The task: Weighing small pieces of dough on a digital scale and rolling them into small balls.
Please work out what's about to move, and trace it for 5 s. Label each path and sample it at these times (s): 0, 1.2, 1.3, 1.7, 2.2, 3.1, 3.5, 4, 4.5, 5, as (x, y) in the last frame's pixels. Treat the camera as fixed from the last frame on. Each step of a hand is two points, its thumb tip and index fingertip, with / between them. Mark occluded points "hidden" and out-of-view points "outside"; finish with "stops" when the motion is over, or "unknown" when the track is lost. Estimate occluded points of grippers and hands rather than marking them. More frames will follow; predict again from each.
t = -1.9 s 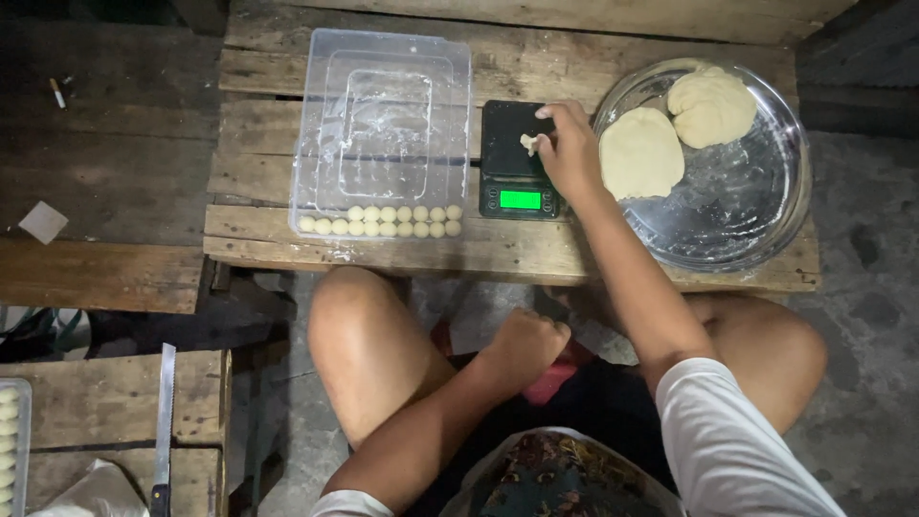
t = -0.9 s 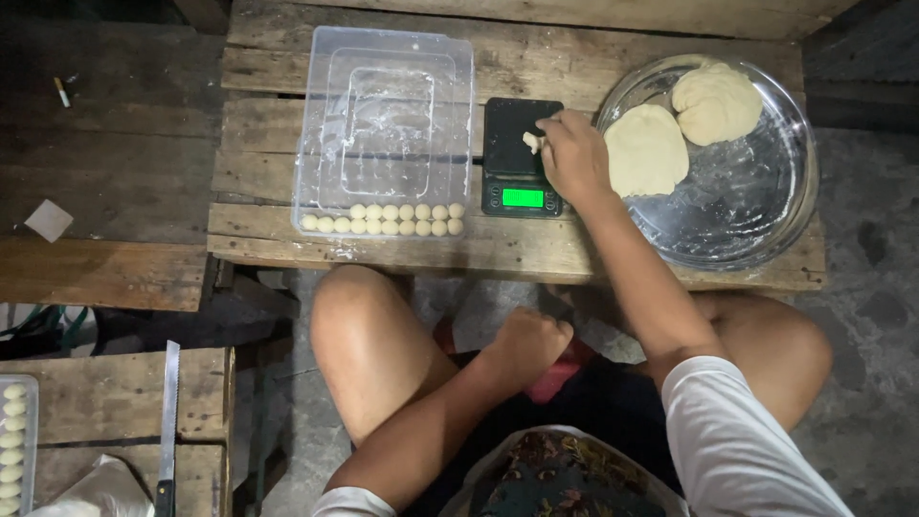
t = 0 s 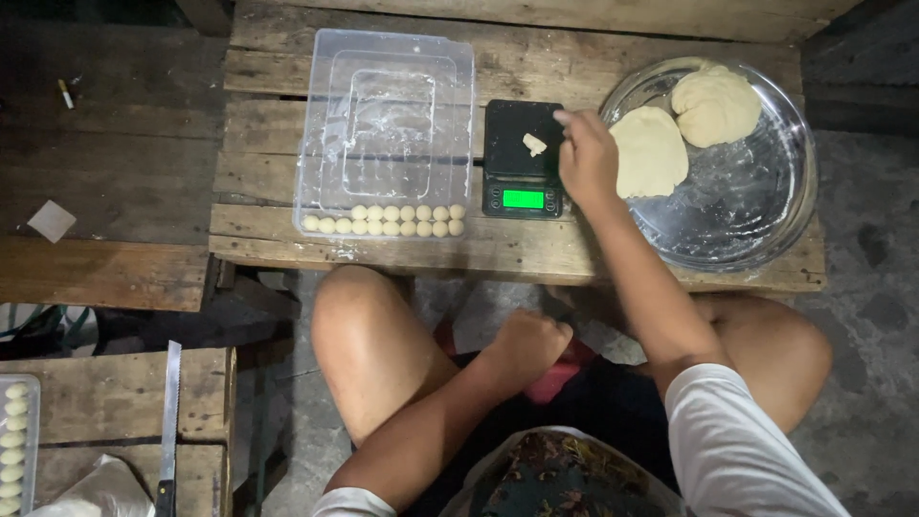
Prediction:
small dough piece: (534, 144) (531, 139) (531, 136) (530, 291) hidden hidden hidden hidden hidden hidden
left hand: (560, 334)/(553, 337) (548, 336)/(548, 339) (549, 336)/(549, 338) (527, 244)/(538, 255) (562, 297)/(563, 266) (517, 319)/(529, 261) (500, 262)/(520, 230) (496, 265)/(545, 247) (522, 231)/(548, 236) (517, 286)/(539, 272)
right hand: (567, 137)/(554, 118) (531, 157)/(531, 134) (534, 141)/(532, 131) (541, 289)/(543, 268) (544, 335)/(537, 249) (508, 377)/(525, 287) (502, 310)/(511, 244) (474, 360)/(494, 253) (511, 344)/(509, 247) (541, 300)/(574, 236)

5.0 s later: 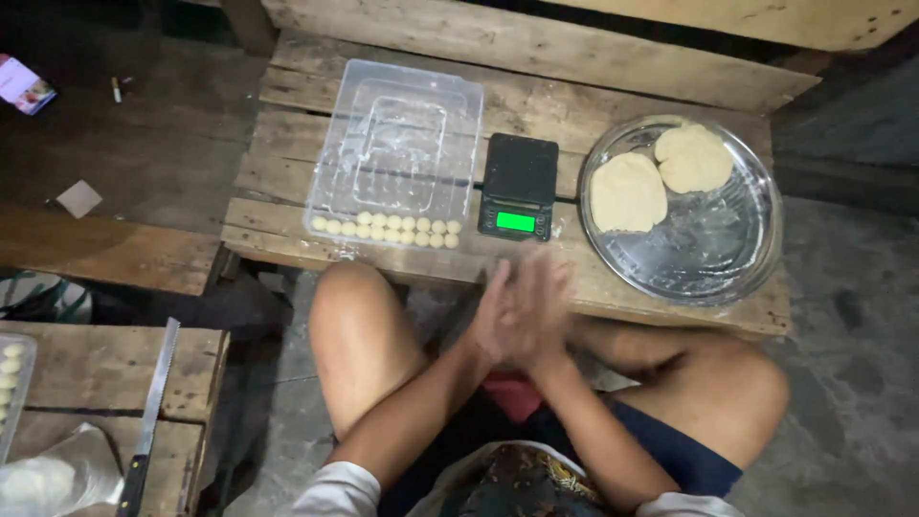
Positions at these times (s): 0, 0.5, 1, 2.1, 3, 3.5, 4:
small dough piece: hidden hidden hidden hidden hidden (412, 203) (328, 187)
left hand: (502, 287)/(523, 278) (519, 325)/(534, 280) (549, 274)/(562, 277) (530, 262)/(557, 276) (531, 313)/(555, 282) (430, 210)/(421, 194) (330, 202)/(325, 193)
right hand: (521, 293)/(553, 238) (526, 298)/(545, 252) (540, 296)/(584, 246) (514, 331)/(523, 294) (506, 350)/(528, 268) (646, 297)/(669, 249) (649, 279)/(654, 246)

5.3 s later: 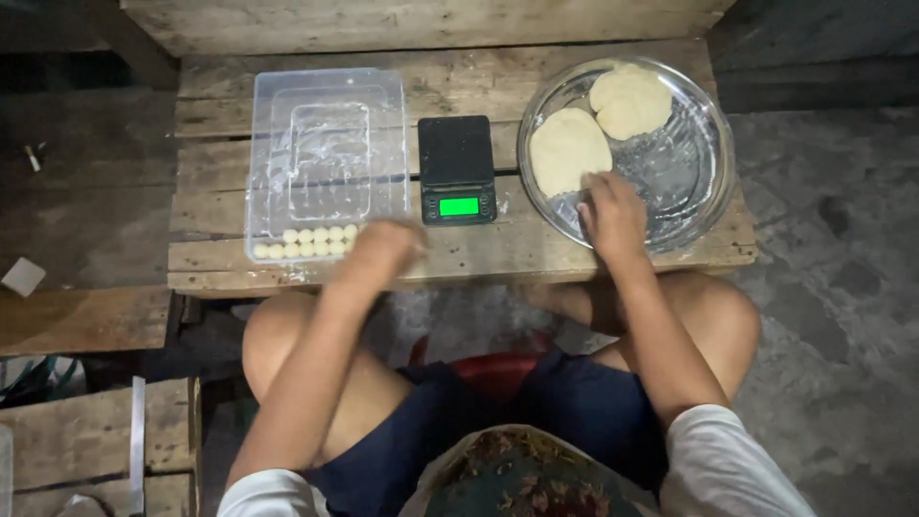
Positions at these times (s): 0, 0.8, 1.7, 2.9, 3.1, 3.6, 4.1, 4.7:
small elongated dough piece: hidden hidden hidden (581, 208) (607, 204) (612, 199) (611, 206) (618, 200)
left hand: (419, 253)/(422, 253) (536, 285)/(566, 240) (536, 275)/(566, 235) (536, 277)/(567, 237) (537, 277)/(568, 236) (620, 305)/(644, 282) (644, 472)/(675, 471) (512, 299)/(503, 287)
right hand: (578, 209)/(585, 180) (552, 193)/(541, 169) (541, 185)/(537, 172) (579, 217)/(575, 207) (605, 211)/(605, 203) (618, 196)/(617, 191) (611, 212)/(613, 202) (624, 205)/(622, 198)

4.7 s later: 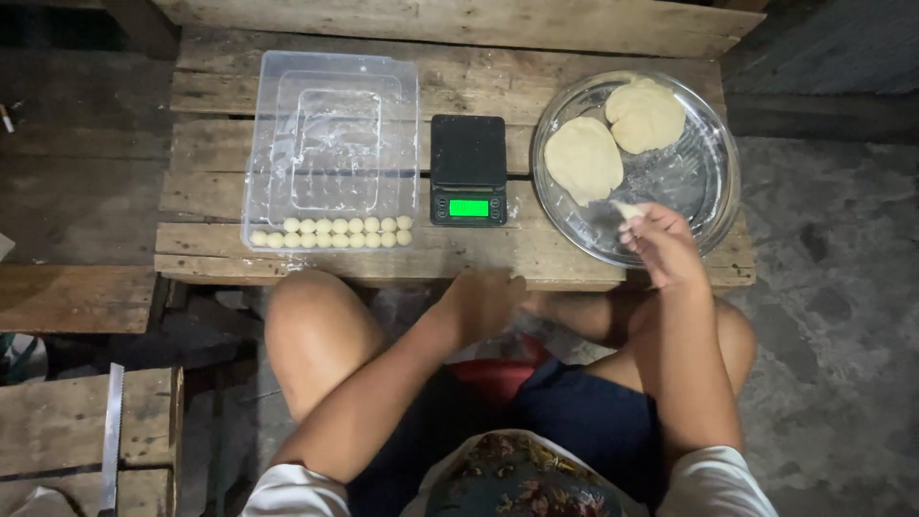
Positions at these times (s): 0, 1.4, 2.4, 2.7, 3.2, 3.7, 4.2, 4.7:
small elongated dough piece: (629, 213) (478, 169) (478, 169) (478, 169) (478, 169) (477, 172) (475, 167) (482, 165)
left hand: (518, 304)/(510, 291) (511, 329)/(525, 311) (507, 355)/(528, 322) (503, 357)/(528, 323) (508, 360)/(528, 329) (525, 360)/(527, 337) (513, 360)/(530, 328) (521, 354)/(534, 331)
right hand: (635, 218)/(633, 211) (586, 177)/(590, 174) (576, 202)/(573, 186) (588, 213)/(588, 211) (581, 170)/(567, 175) (487, 163)/(487, 166) (483, 155)/(492, 162) (561, 163)/(556, 154)

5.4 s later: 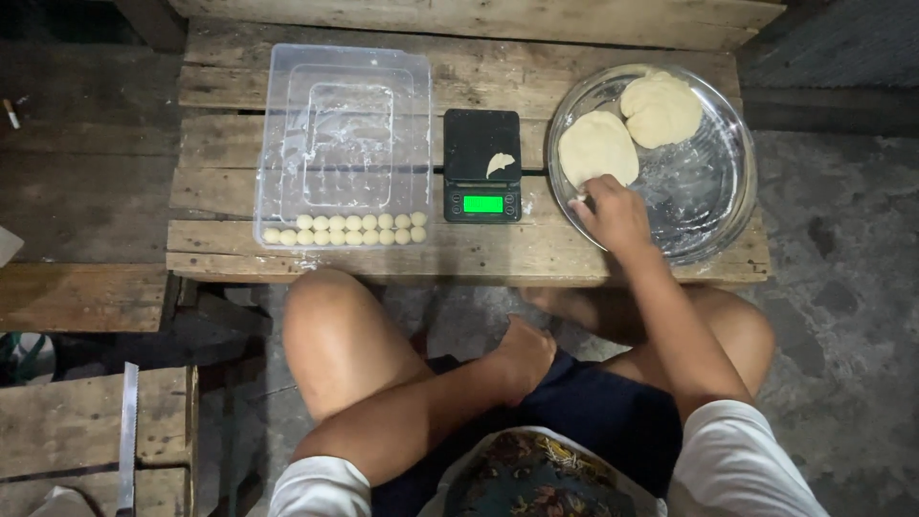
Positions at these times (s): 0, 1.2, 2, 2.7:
tiny dough scrap: hidden (569, 163) (488, 156) (488, 155)
left hand: (530, 362)/(548, 338) (506, 390)/(540, 341) (542, 361)/(556, 331) (536, 362)/(553, 342)
right hand: (580, 203)/(584, 194) (568, 168)/(567, 165) (500, 150)/(499, 149) (594, 202)/(579, 188)

